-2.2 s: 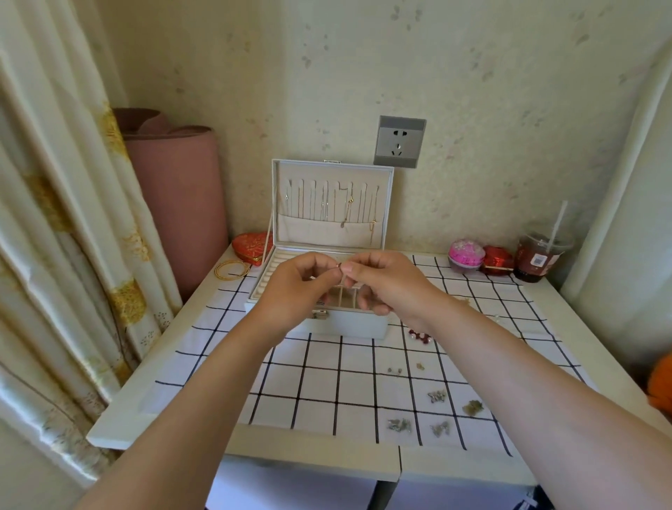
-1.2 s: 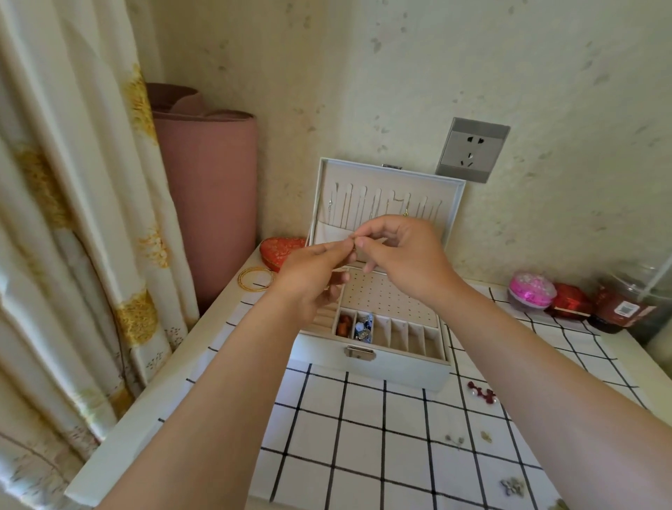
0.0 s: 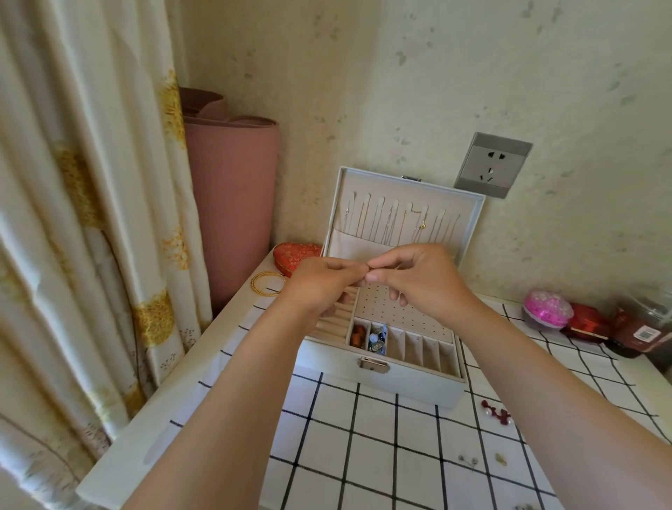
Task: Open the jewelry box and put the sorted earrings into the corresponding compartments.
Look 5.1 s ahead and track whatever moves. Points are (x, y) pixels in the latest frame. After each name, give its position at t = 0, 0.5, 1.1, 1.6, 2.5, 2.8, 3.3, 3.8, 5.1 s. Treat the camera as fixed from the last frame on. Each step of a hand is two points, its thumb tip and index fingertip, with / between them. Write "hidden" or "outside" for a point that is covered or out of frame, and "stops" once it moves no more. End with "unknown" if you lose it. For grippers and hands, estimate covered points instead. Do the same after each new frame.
small red and gold earring: (368, 269) (366, 272) (366, 304) stops
small red and gold earring: hidden hidden hidden (350, 274) (375, 274) (375, 264) (368, 258) (371, 271) (373, 312)
left hand: (365, 265)/(368, 268) (363, 271)/(363, 270) (353, 261)/(351, 265) (348, 265)/(354, 269) (373, 276)/(382, 268) (373, 263)/(373, 263) (366, 258)/(378, 263) (362, 263)/(371, 271) (370, 303)/(375, 292)
right hand: (366, 275)/(364, 265) (366, 279)/(363, 273) (365, 299)/(363, 299) (370, 288)/(362, 288) (378, 270)/(375, 273) (379, 259)/(373, 266) (373, 269)/(372, 257) (377, 278)/(374, 272) (400, 299)/(382, 299)

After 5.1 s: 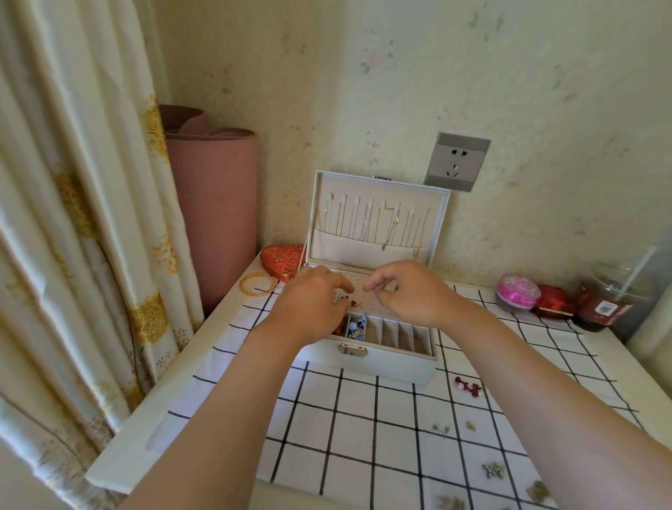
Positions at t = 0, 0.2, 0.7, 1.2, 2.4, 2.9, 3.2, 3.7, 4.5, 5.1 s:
red bead and pearl earring: (475, 390) (475, 390) (479, 392) (495, 362) (366, 260) (346, 253) (350, 281) (348, 287) stops
red bead and pearl earring: (461, 384) (461, 384) (470, 387) (470, 356) hidden hidden (336, 261) (333, 256) (360, 278) (354, 291)
left hand: (349, 294)/(354, 284) (393, 308)/(399, 298) (477, 379)/(474, 364) (478, 356)/(473, 347) (361, 252)/(368, 265) (334, 246)/(341, 257) (335, 253)/(336, 257) (333, 247)/(335, 254) (344, 280)/(348, 272) (343, 286)/(357, 277)
right hand: (377, 289)/(361, 290) (419, 313)/(404, 310) (482, 396)/(468, 380) (493, 364)/(481, 353) (372, 264)/(369, 254) (351, 256)/(344, 248) (350, 283)/(347, 278) (357, 285)/(345, 276) (359, 281)/(356, 277) (364, 292)/(353, 290)

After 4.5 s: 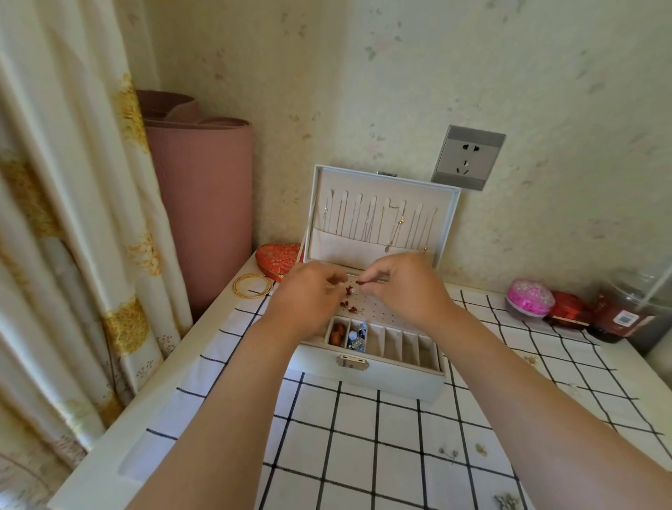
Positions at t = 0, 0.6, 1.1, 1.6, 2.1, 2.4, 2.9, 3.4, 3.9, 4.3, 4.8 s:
red bead and pearl earring: (360, 282) (354, 297) stops
gold earring: hidden hidden hidden hidden (494, 357) (494, 349) (411, 321) (390, 349) hidden hidden hidden
left hand: (343, 285)/(348, 276) (342, 291)/(358, 281) (352, 291)/(358, 269) (482, 332)/(489, 325) (493, 355)/(486, 357) (495, 350)/(493, 345) (408, 305)/(410, 298) (383, 325)/(386, 322) (389, 331)/(389, 325) (391, 348)/(391, 337) (444, 426)/(448, 421)
right hand: (360, 286)/(356, 281) (364, 298)/(352, 295) (386, 285)/(372, 283) (510, 352)/(488, 336) (502, 360)/(489, 355) (501, 356)/(496, 355) (415, 326)/(414, 320) (394, 343)/(391, 352) (392, 332)/(391, 331) (397, 341)/(388, 345) (460, 461)/(444, 442)

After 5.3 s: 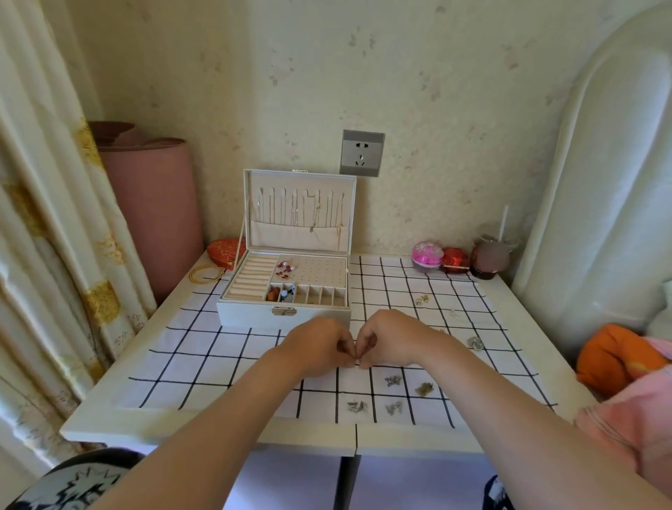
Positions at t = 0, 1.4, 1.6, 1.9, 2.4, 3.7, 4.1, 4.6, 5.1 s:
tiny silver stud earring: (358, 364) (341, 278) stops
tiny silver stud earring: (353, 363) (325, 257) (323, 255) (324, 252) (332, 252) (337, 280) hidden hidden hidden
small gold stud earring: (380, 355) (380, 355) (380, 355) (380, 355) (380, 355) (380, 355) (380, 355) (380, 355) (381, 329)
left hand: (355, 359)/(358, 357) (322, 254)/(328, 257) (321, 252)/(324, 253) (321, 250)/(324, 249) (328, 245)/(331, 248) (336, 285)/(333, 275) (340, 286)/(339, 276) (376, 336)/(381, 333) (383, 337)/(385, 324)
right hand: (359, 366)/(354, 360) (341, 273)/(341, 276) (337, 275)/(337, 276) (337, 276)/(336, 275) (329, 260)/(331, 248) (339, 278)/(334, 277) (348, 280)/(342, 279) (381, 357)/(378, 349) (382, 330)/(383, 336)

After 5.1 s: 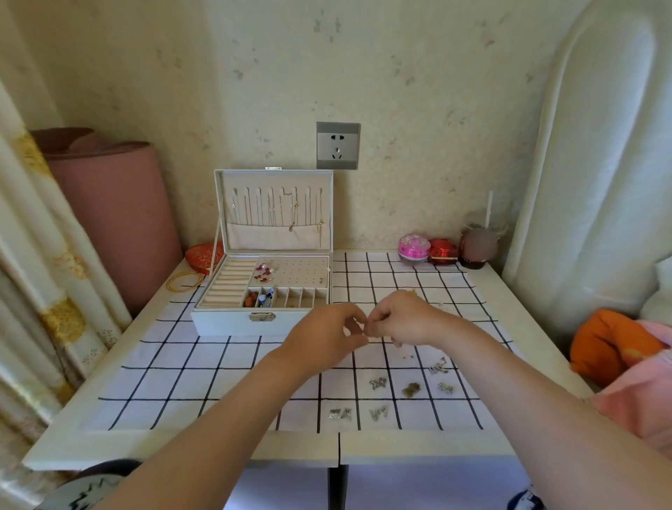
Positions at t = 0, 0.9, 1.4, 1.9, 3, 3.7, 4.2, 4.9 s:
small gold stud earring: (364, 329) (399, 300) (409, 311) (386, 271) (315, 254) (318, 267) stops
left hand: (366, 338)/(368, 324) (402, 308)/(402, 302) (408, 310)/(412, 312) (386, 274)/(387, 276) (303, 254)/(307, 251) (302, 250)/(309, 246) (308, 253)/(310, 247) (314, 247)/(306, 239)
right hand: (364, 330)/(366, 336) (463, 301)/(451, 299) (424, 323)/(425, 323) (388, 266)/(383, 278) (321, 254)/(317, 259) (322, 264)/(319, 268) (323, 266)/(322, 272) (311, 250)/(310, 245)

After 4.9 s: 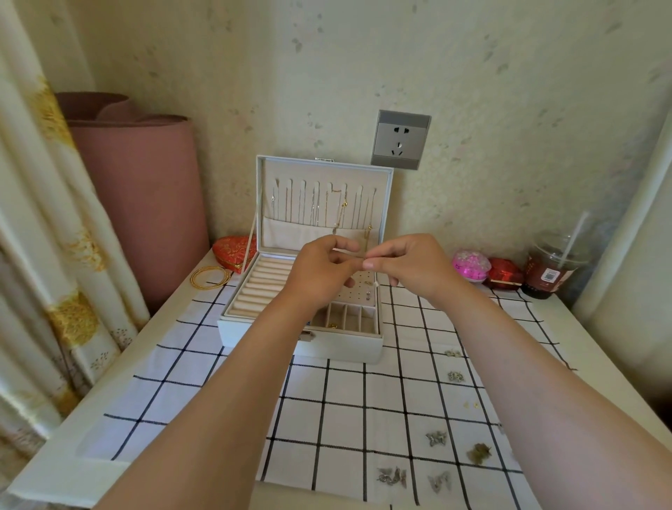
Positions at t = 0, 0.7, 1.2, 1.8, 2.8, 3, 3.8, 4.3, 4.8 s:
silver cluster earring: (456, 353) (456, 353) (456, 353) (457, 351) (413, 304) (384, 282) (307, 259) (301, 262) (297, 264)
silver cluster earring: (449, 352) (449, 352) (449, 352) (449, 351) (408, 296) (366, 273) (291, 240) (291, 243) (292, 230)
left hand: (369, 259)/(358, 248) (359, 290)/(361, 283) (362, 286)/(360, 278) (453, 349)/(452, 338) (412, 293)/(412, 293) (368, 271)/(368, 273) (288, 238)/(288, 239) (290, 241)/(289, 242) (289, 225)/(295, 231)
right hand: (363, 262)/(363, 257) (369, 282)/(367, 287) (398, 274)/(378, 274) (461, 357)/(451, 348) (415, 311)/(413, 310) (386, 281)/(384, 278) (305, 257)/(305, 258) (301, 257)/(304, 266) (290, 238)/(290, 227)

